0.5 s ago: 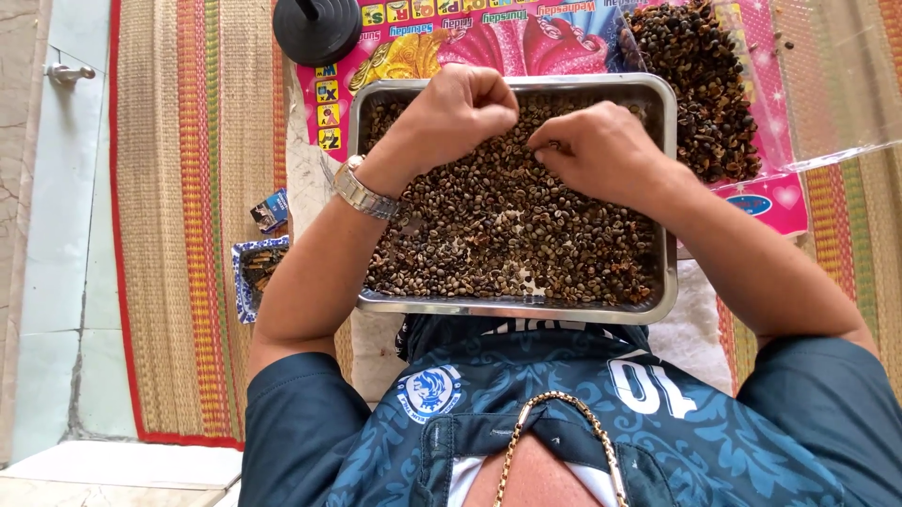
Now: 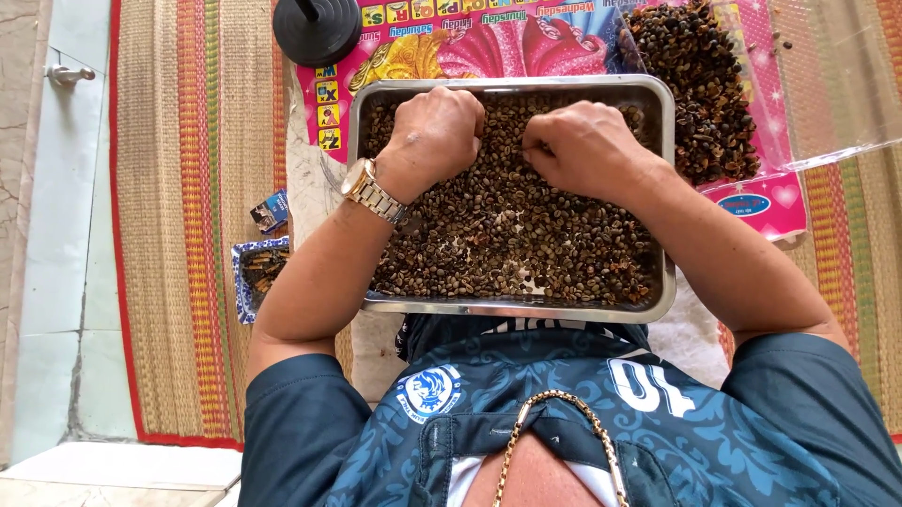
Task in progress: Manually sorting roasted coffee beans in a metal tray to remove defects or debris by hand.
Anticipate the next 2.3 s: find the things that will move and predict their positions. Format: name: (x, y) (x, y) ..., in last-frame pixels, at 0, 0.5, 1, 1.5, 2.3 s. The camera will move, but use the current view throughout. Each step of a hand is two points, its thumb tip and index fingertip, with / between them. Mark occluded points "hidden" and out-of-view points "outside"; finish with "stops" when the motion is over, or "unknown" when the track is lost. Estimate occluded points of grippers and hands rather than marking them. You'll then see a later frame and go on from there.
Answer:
dark coffee bean: hidden (573, 101) (518, 113) hidden hidden
left hand: (461, 138)/(466, 140) (490, 103)/(496, 114) (490, 121)/(500, 119) (492, 123)/(493, 129) (485, 163)/(493, 160)
right hand: (535, 149)/(533, 150) (585, 84)/(564, 91) (538, 124)/(525, 116) (541, 151)/(530, 148) (562, 110)/(564, 111)

